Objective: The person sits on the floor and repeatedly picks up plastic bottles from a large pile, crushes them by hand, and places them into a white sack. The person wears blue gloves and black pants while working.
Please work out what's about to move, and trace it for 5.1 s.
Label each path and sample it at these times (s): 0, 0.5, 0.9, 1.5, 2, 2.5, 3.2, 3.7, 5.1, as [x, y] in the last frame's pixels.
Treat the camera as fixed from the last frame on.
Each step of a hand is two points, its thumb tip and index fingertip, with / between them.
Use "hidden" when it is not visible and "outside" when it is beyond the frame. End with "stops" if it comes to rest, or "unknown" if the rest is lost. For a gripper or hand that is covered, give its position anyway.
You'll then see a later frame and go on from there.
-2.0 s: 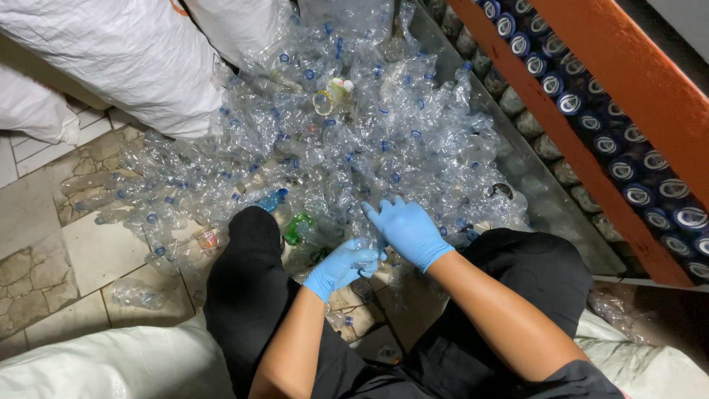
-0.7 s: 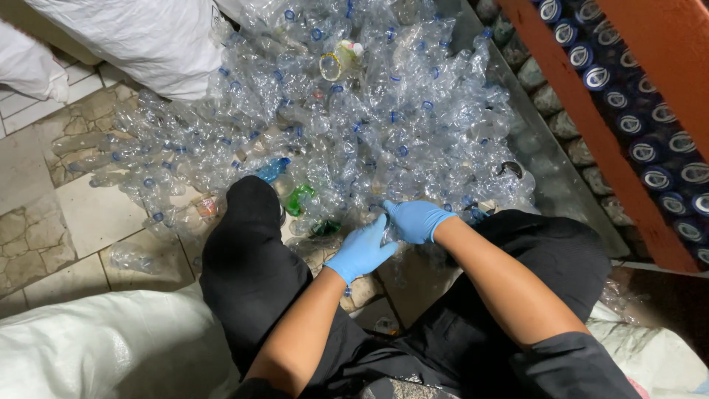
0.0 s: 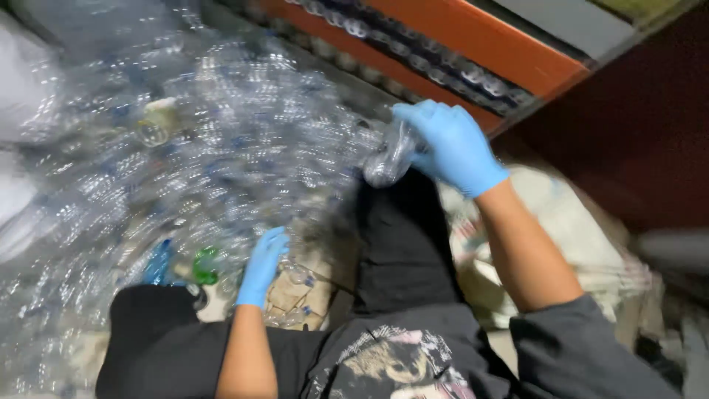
clear plastic bottle: [393, 152] [603, 220] [533, 253] hidden hidden hidden hidden hidden hidden
clear bottle with yellow cap: hidden hidden hidden hidden hidden [246, 184] [260, 211] [266, 229] [329, 150]
left hand: [286, 238]/[284, 229] [301, 272]/[296, 268] [302, 274]/[298, 270] [220, 240]/[221, 228] [186, 219]/[180, 211] [217, 222]/[181, 194] [237, 217]/[238, 209] [253, 244]/[250, 226] [243, 236]/[244, 237]
right hand: [413, 157]/[400, 111] [607, 234]/[633, 189] [557, 261]/[558, 227] [411, 115]/[403, 90] [261, 193]/[261, 170] [242, 174]/[251, 163] [275, 231]/[258, 224] [277, 234]/[272, 223] [346, 170]/[343, 136]

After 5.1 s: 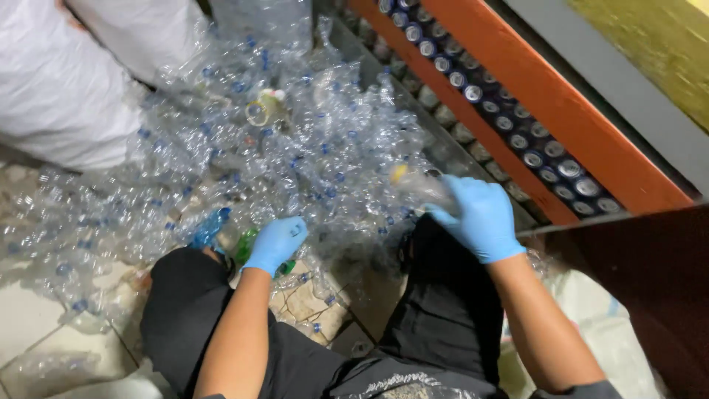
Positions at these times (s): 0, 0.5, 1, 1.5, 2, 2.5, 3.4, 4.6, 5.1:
clear bottle with yellow cap: [424, 188] [658, 310] [583, 375] hidden hidden hidden hidden hidden hidden
clear bottle with blue neck ring: hidden hidden hidden hidden hidden hidden [355, 243] [354, 261] [364, 287]
left hand: [305, 232]/[304, 234] [291, 254]/[292, 252] [290, 261]/[286, 261] [301, 254]/[301, 248] [279, 221]/[276, 212] [270, 214]/[266, 211] [367, 275]/[373, 278] [375, 285]/[369, 291] [386, 316]/[383, 300]
right hand: [432, 211]/[443, 181] [653, 330]/[681, 312] [597, 373]/[600, 361] [572, 252]/[575, 232] [344, 174]/[345, 169] [276, 181]/[293, 189] [379, 229]/[370, 242] [349, 247]/[350, 232] [354, 265]/[346, 251]

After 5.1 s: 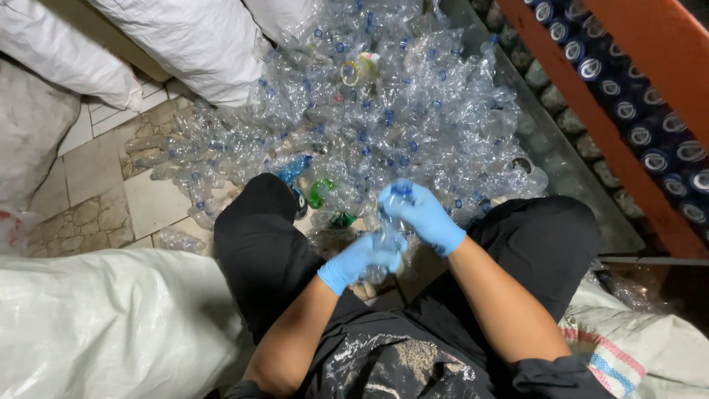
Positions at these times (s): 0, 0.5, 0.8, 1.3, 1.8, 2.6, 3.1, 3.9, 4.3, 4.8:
clear bottle with blue neck ring: [388, 235] [386, 215] [386, 231] [390, 239] [387, 224] [696, 281] outside hidden hidden hidden
left hand: [402, 268]/[406, 254] [389, 229]/[387, 232] [404, 251]/[397, 268] [405, 256]/[402, 247] [403, 240]/[401, 237] [396, 238]/[400, 229] [399, 254]/[403, 245] [366, 194]/[369, 185] [333, 161]/[332, 161] [338, 136]/[333, 129]
right hand: [382, 211]/[379, 197] [384, 198]/[389, 184] [396, 202]/[375, 184] [380, 195]/[387, 207] [377, 194]/[382, 200] outside outside [649, 213]/[649, 198] [416, 118]/[420, 113] [376, 127]/[378, 115]

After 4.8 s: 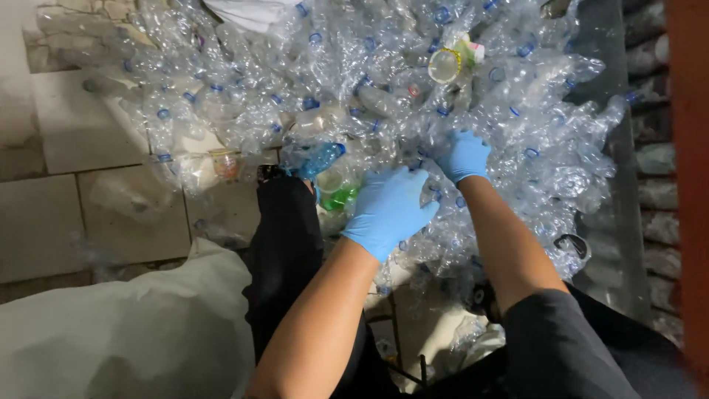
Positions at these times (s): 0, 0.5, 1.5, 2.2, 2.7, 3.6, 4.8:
clear bottle with blue neck ring: [439, 147] [501, 239] [470, 243] [471, 253] [466, 220] [459, 253] [649, 287]
left hand: [435, 205]/[424, 182] [478, 237]/[518, 213] [459, 256]/[467, 240] [474, 239]/[476, 244] [460, 230]/[449, 236] [465, 282]/[450, 284] [456, 252]/[452, 238]
right hand: [442, 154]/[448, 138] [508, 260]/[491, 231] [473, 264]/[492, 249] [462, 280]/[464, 283] [480, 256]/[478, 234] [474, 260]/[461, 219] [640, 307]/[693, 279]

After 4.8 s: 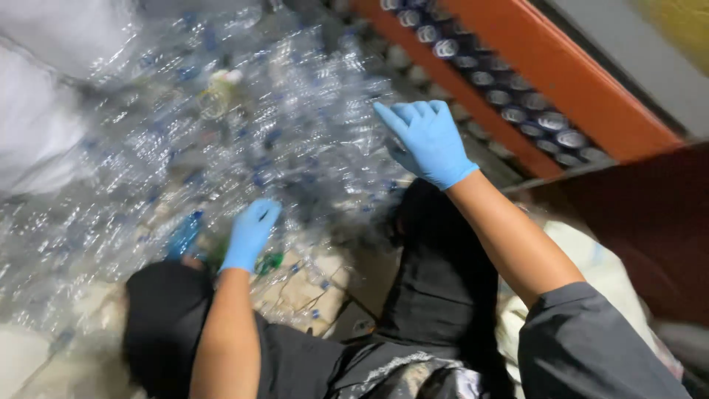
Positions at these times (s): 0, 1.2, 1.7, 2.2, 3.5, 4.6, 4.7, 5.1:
clear bottle with blue neck ring: [385, 131] [560, 297] hidden hidden hidden hidden hidden hidden
clear bottle with blue neck ring: hidden hidden hidden hidden [301, 201] [282, 182] [277, 178] [281, 199]
left hand: [279, 208]/[277, 202] [281, 252]/[277, 253] [284, 231]/[276, 228] [254, 205]/[250, 203] [290, 222]/[279, 213] [274, 191]/[261, 176] [262, 184]/[231, 159] [244, 195]/[254, 157]
right hand: [396, 147]/[377, 107] [573, 291]/[587, 275] [502, 154]/[506, 123] [334, 229]/[314, 207] [327, 195]/[317, 183] [295, 172]/[301, 162] [300, 175]/[314, 162] [290, 201]/[298, 212]

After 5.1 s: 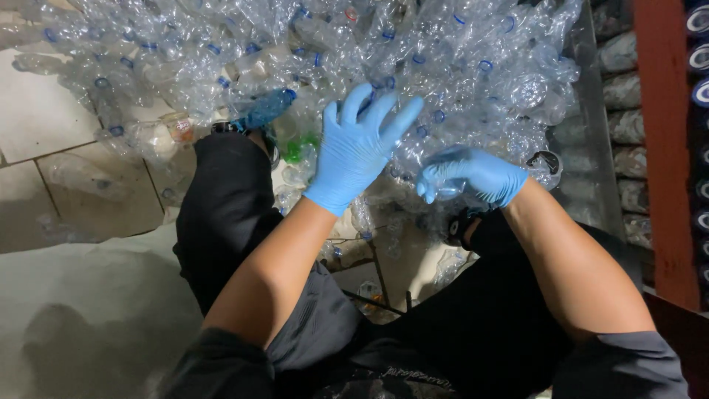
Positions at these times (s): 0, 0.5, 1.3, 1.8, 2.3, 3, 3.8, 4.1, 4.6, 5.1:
clear bottle with blue neck ring: [412, 166] [407, 168] [399, 160] [407, 162] [404, 169] [654, 250] outside hidden hidden hidden
left hand: [369, 130]/[418, 102] [381, 169]/[381, 148] [381, 172]/[376, 147] [396, 184]/[391, 167] [404, 189]/[407, 173] [380, 208]/[385, 184] [339, 215]/[331, 205] [354, 226]/[349, 206] [381, 182]/[373, 163] [383, 168]/[377, 163]
right hand: [423, 178]/[419, 191] [415, 180]/[428, 171] [427, 152]/[422, 146] [467, 117]/[465, 113] [468, 114]/[461, 122] [679, 267]/[706, 269] outside outside [634, 209]/[638, 188] [420, 206]/[425, 196]

